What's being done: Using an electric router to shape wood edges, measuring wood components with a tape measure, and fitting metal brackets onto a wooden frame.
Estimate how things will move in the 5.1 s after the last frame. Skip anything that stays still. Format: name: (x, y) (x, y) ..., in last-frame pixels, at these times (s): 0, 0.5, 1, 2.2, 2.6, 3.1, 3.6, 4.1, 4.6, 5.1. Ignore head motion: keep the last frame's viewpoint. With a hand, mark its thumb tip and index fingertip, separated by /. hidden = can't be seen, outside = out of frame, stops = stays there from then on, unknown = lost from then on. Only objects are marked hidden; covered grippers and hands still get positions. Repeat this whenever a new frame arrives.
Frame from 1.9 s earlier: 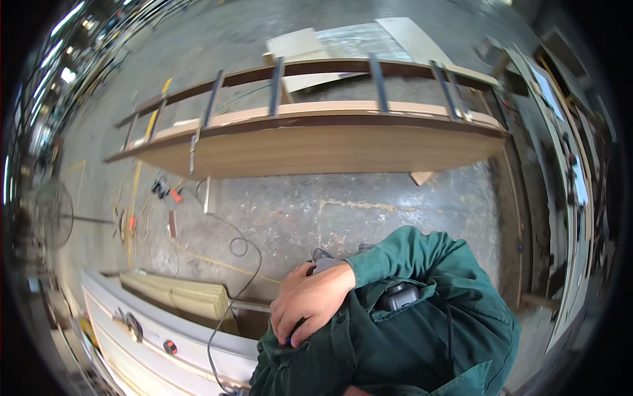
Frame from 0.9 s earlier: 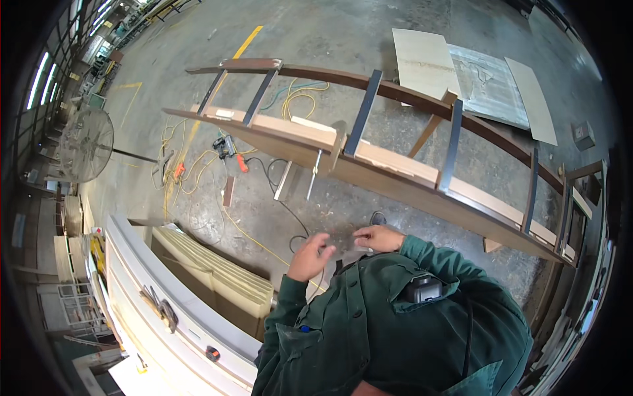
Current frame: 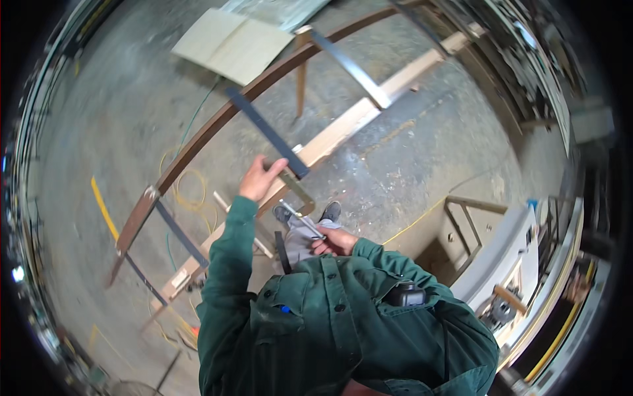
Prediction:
small flat brown wood piece: (281, 163) (274, 160) (281, 153) (254, 184) stops
left hand: (285, 162)/(269, 163) (278, 157)/(264, 156) (279, 166)/(269, 155) (266, 242)/(250, 220) (266, 245)/(243, 225) (270, 231)/(250, 207) (269, 233)/(250, 209) (266, 234)/(247, 209) stops
right hand: (319, 226)/(315, 245) (311, 219)/(303, 238) (313, 220)/(303, 233) (347, 143)/(371, 118) (337, 137)/(366, 110) (340, 136)/(369, 110) (340, 137)/(368, 111) (335, 141)/(366, 114) stops

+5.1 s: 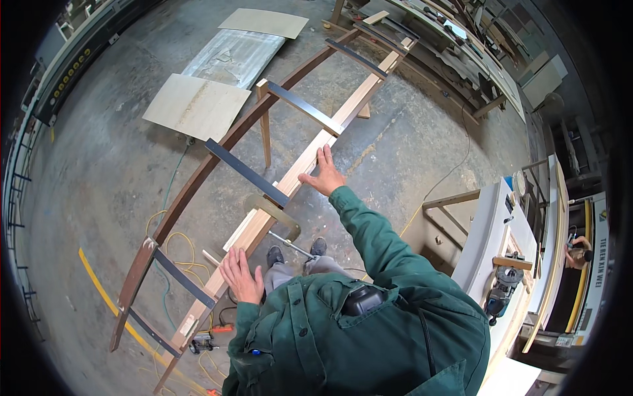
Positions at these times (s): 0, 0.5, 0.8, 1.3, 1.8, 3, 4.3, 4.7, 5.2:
metal C-clamp: (282, 219) (282, 219) (282, 218) (284, 222) (284, 226) (277, 226) (459, 303) (483, 288) hidden
small flat brown wood piece: (239, 230) (239, 230) (251, 211) (260, 201) (258, 204) (232, 226) (401, 205) (467, 215) (488, 262)
left hand: (259, 270)/(240, 249) (252, 239)/(238, 220) (247, 220)/(241, 211) (257, 196)/(259, 197) (254, 197)/(254, 203) (247, 214)/(248, 208) (388, 199)/(391, 194) (448, 212)/(448, 208) (437, 195)/(436, 188)
right hand: (301, 178)/(323, 149) (311, 239)/(316, 227) (310, 247)/(306, 263) (308, 252)/(294, 262) (311, 250)/(304, 253) (271, 230)/(277, 234) (467, 301)/(461, 305) (464, 267)/(468, 269) (468, 275)/(487, 268)

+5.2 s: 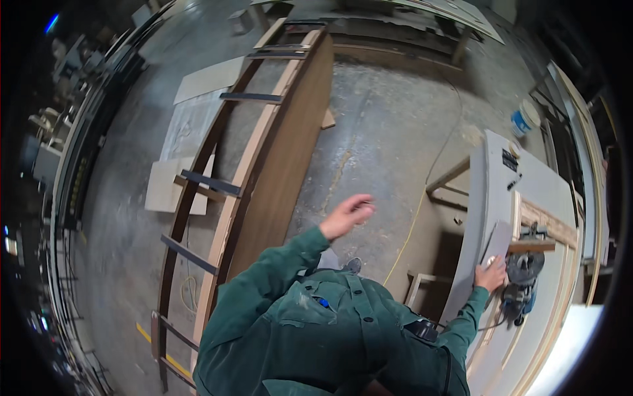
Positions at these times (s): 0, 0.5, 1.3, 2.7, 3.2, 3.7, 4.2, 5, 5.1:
dark wooden frame with crossbars: (211, 183) (217, 194) (219, 193) outside outside outside outside outside outside
left hand: (365, 211)/(369, 199) (187, 250)/(180, 261) (192, 267)/(200, 273) (141, 69)/(152, 82) outside outside outside outside outside
right hand: (480, 268)/(502, 252) (464, 217)/(485, 209) (249, 123)/(245, 108) outside outside outside outside outside outside

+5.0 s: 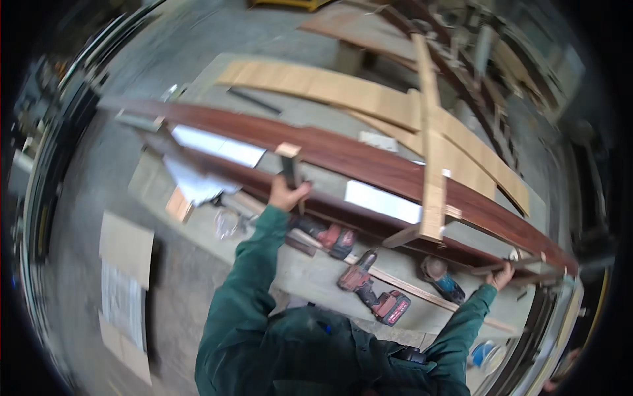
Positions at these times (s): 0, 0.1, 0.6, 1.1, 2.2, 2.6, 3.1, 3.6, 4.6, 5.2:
dark wooden frame with crossbars: (410, 218) (411, 222) (403, 224) outside hidden hidden hidden hidden hidden hidden
blue pen: (327, 330) (327, 330) (327, 330) (348, 344) (249, 382) outside outside outside outside (249, 365)
left hand: (309, 182)/(305, 185) (315, 180)/(310, 188) (302, 270)/(290, 257) (315, 362)/(311, 354) outside outside outside unknown
right hand: (505, 262)/(510, 257) (507, 261)/(511, 258) (501, 252)/(509, 246) outside outside outside outside outside outside outside

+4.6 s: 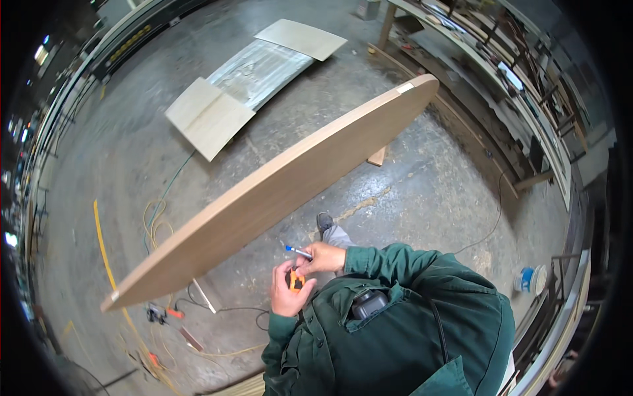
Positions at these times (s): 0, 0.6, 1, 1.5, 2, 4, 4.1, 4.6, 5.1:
blue pen: (300, 252) (407, 125) (403, 124) (414, 114) (412, 113) (318, 167) (313, 171) stops
orange and black tape measure: (295, 280) (271, 183) (280, 164) (233, 200) (214, 213) (218, 206) stops
left hand: (310, 283)/(290, 265) (271, 202)/(272, 191) (288, 184)/(288, 174) (245, 219)/(246, 206) (228, 228)/(230, 216) (232, 222)/(234, 210) stops
right hand: (298, 273)/(301, 269) (394, 117)/(395, 122) (392, 118)/(393, 124) (396, 112)/(400, 119) (393, 113)/(396, 119) (297, 164)/(296, 163) (292, 170)/(292, 169) stops

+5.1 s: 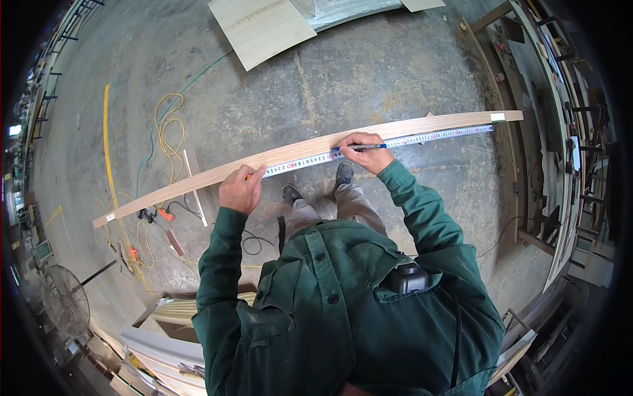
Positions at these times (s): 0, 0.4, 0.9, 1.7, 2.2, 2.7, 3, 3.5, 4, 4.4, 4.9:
blue pen: (361, 147) (363, 147) (367, 146) (370, 151) (422, 161) (360, 184) (333, 165) (345, 163) (384, 156) (381, 159) (406, 221)
orange and black tape measure: (248, 177) (249, 177) (249, 177) (251, 175) (243, 190) (256, 215) (253, 228) (259, 231) (268, 229) stops
left hand: (258, 182)/(264, 169) (257, 181)/(265, 168) (258, 182)/(265, 168) (258, 181)/(265, 168) (249, 192)/(257, 181) (263, 216)/(267, 205) (266, 227)/(269, 218) (270, 232)/(274, 223) (276, 233)/(279, 224) (275, 233)/(278, 225) (282, 231)/(285, 221)
right hand: (344, 151)/(344, 147) (346, 150)/(345, 147) (350, 145)/(349, 139) (354, 149)/(354, 143) (409, 156)/(414, 146) (341, 175)/(341, 164) (324, 162)/(322, 155) (332, 159)/(332, 155) (371, 148)/(371, 144) (368, 152)/(369, 149) (397, 209)/(399, 209)

